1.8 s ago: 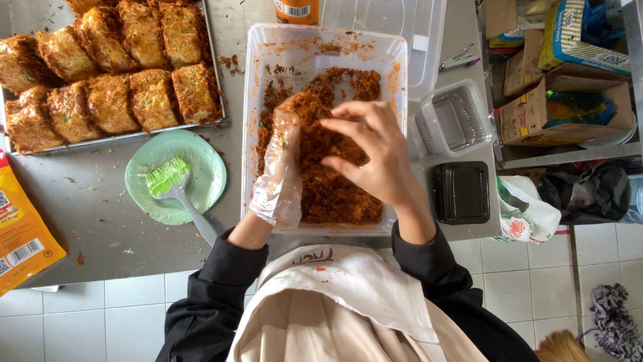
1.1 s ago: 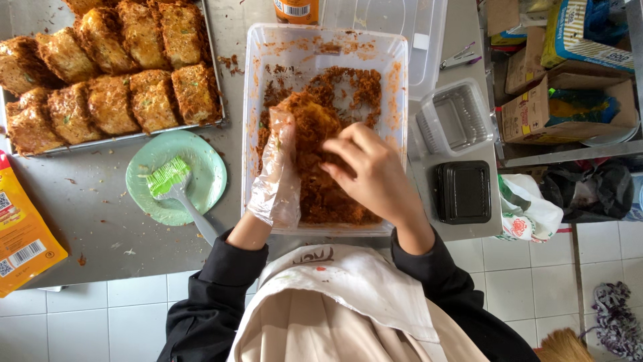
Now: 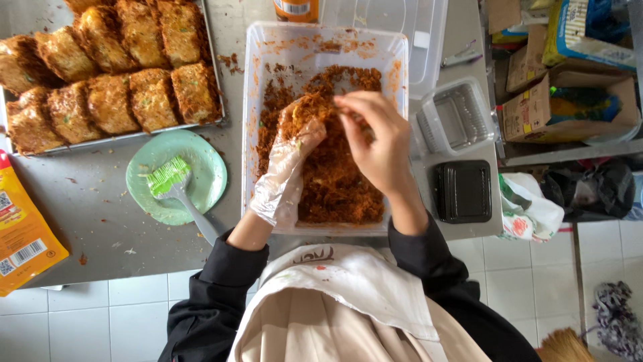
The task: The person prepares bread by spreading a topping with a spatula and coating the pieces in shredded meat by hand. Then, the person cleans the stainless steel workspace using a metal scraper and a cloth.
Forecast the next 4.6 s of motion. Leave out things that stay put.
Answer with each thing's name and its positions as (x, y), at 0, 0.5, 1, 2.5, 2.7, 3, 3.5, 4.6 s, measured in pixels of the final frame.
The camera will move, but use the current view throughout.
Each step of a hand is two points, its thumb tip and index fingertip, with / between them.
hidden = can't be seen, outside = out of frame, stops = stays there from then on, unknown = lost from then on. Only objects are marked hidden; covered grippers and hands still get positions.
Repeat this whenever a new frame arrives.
bread roll coated in shredded meat: (305, 119) (348, 141) (346, 138) outside stops
bread roll coated in shredded meat: hidden hidden hidden (277, 168) (277, 168) (277, 168) (281, 166) (292, 157)
left hand: (314, 133)/(302, 106) (319, 135)/(329, 115) (353, 144)/(339, 94) unknown
right hand: (337, 120)/(336, 104) (338, 185)/(403, 88) (326, 175)/(393, 87) (340, 199)/(341, 144) (336, 214)/(318, 165) (345, 180)/(330, 171) (299, 170)/(292, 159) (331, 192)/(344, 140)

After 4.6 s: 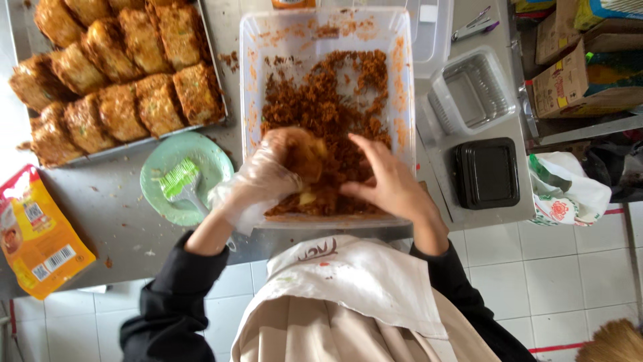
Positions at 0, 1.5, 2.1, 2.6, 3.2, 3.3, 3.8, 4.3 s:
bread roll coated in shredded meat: (299, 156) (291, 127) (305, 123) (299, 120) (308, 115) (306, 118) (304, 119) (301, 116)
left hand: (310, 178)/(303, 133) (260, 116)/(283, 101) (287, 104)/(288, 86) (280, 105)/(288, 97) (302, 134)/(303, 109) (305, 143)/(303, 111) (305, 140)/(308, 114) (291, 122)/(306, 116)
right hand: (340, 188)/(350, 133) (329, 100)/(322, 79) (326, 103)/(334, 87) (315, 142)/(320, 122) (328, 112)/(329, 96) (329, 120)/(330, 102) (328, 116)/(329, 103) (319, 138)/(313, 130)

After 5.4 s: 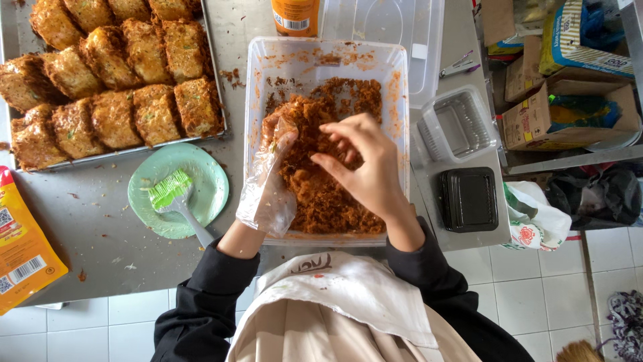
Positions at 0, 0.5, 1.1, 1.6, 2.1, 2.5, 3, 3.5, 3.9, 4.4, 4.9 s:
bread roll coated in shredded meat: (299, 131) (298, 132) (304, 138) (334, 135) (322, 153) (279, 153) (297, 147) (304, 149) (306, 148) (306, 151) (299, 146)
left hand: (293, 178)/(292, 132) (306, 177)/(292, 133) (272, 129)/(285, 112) (292, 143)/(303, 114) (304, 148)/(319, 129) (252, 144)/(272, 129) (278, 142)/(306, 136) (276, 148)/(303, 138) (279, 145)/(310, 135) (290, 150)/(314, 146) (293, 152)/(308, 138)
right hand: (310, 167)/(316, 139) (301, 183)/(303, 156) (295, 180)/(327, 108) (387, 137)/(357, 114) (371, 120)/(359, 118) (337, 192)/(333, 183) (330, 160)/(322, 140) (307, 157)/(307, 136) (334, 176)/(339, 164) (315, 172)/(308, 156) (342, 176)/(340, 160)

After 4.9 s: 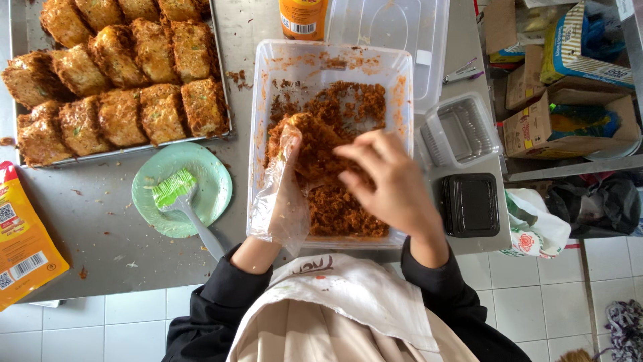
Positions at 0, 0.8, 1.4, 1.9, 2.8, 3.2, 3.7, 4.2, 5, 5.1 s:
bread roll coated in shredded meat: (304, 147) (304, 132) (209, 127) outside (8, 14) stops
clear plastic tub of shredded meat: (332, 144) (332, 144) (332, 144) (332, 144) (332, 144) (325, 145) (333, 117) (352, 145) outside outside
left hand: (298, 152)/(313, 139) (316, 164)/(318, 141) (184, 121)/(190, 86) (18, 51)/(17, 31) (230, 140)/(218, 115) (250, 168)/(247, 170) (242, 166)/(236, 168) (254, 141)/(253, 133) (182, 195)/(181, 182) (189, 195)/(188, 183)
right hand: (346, 177)/(345, 161) (345, 202)/(347, 180) (377, 208)/(383, 190) (390, 216)/(396, 199) (389, 177)/(401, 162) (402, 183)/(409, 195) (416, 168)/(417, 177) (431, 209)/(432, 193) outside outside

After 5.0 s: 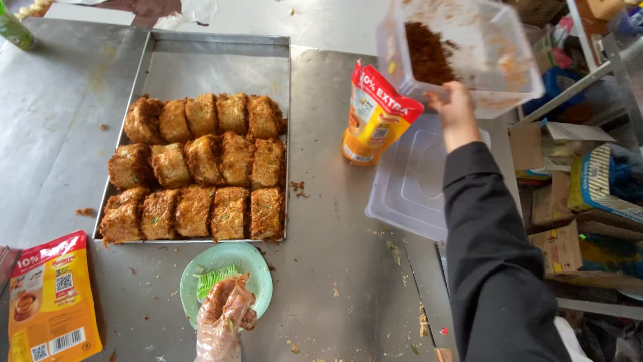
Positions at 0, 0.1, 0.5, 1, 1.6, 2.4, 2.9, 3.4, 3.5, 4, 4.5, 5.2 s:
clear plastic tub of shredded meat: (462, 52) (430, 60) (354, 110) stops
long knife with wooden handle: (426, 307) (426, 307) (426, 307) (426, 307) (426, 307) (426, 307) (425, 306) (441, 307) (453, 306) (455, 294) (455, 294) (294, 282)
clear plastic lid: (427, 179) (427, 179) (427, 179) (427, 179) (427, 179) (427, 179) (427, 179) (427, 179) (427, 179) (427, 179) (444, 174) (426, 224)
left hand: (242, 297)/(239, 281) (244, 295)/(242, 281) (238, 299)/(238, 273) (245, 251)/(228, 239) (297, 330)/(287, 294) (333, 229)/(331, 212) (350, 345)/(354, 333) (385, 361)/(389, 348) outside/(401, 349) (393, 257)/(402, 245) (410, 221)/(421, 205) (216, 275)/(204, 262)
right hand: (450, 85)/(449, 85) (426, 88)/(426, 87) (427, 99)/(424, 95) (278, 301)/(285, 289) (334, 241)/(338, 239) outside/(493, 359) outside/(454, 348) outside outside (458, 331)/(474, 331) (464, 358)/(472, 339) (331, 340)/(337, 316)

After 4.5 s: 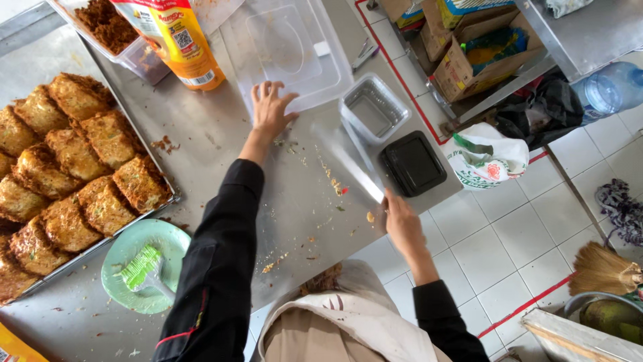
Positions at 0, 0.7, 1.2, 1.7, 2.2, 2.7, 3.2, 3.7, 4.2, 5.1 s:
long knife with wooden handle: (362, 161) (200, 231) (354, 198) (356, 191) (263, 162) (235, 136) (249, 238) (351, 215) (171, 294) (253, 227)
mint green plate: (149, 266) (149, 266) (145, 269) (95, 320) outside stops
green basting brush with grey handle: (154, 280) (154, 280) (154, 282) (94, 337) outside stops
clear plastic lid: (286, 48) (233, 105) stops
metal baking tray of bread rolls: (50, 141) (50, 141) (50, 141) (50, 141) (50, 141) (26, 147) (14, 188) stops
left hand: (297, 117)/(297, 95) (76, 266)/(52, 262) (138, 308)/(144, 303) (72, 356)/(74, 351) (46, 314)/(66, 293) (44, 274)/(97, 256) (47, 302)/(64, 290) (90, 336)/(65, 342) outside outside
right hand: (387, 209)/(387, 190) (262, 258)/(255, 236) (384, 235)/(382, 217) (379, 225)/(377, 208) (298, 187)/(294, 174) (266, 145)/(262, 132) (307, 229)/(289, 222) (370, 244)/(370, 230) (228, 312)/(222, 291) (305, 224)/(296, 213)

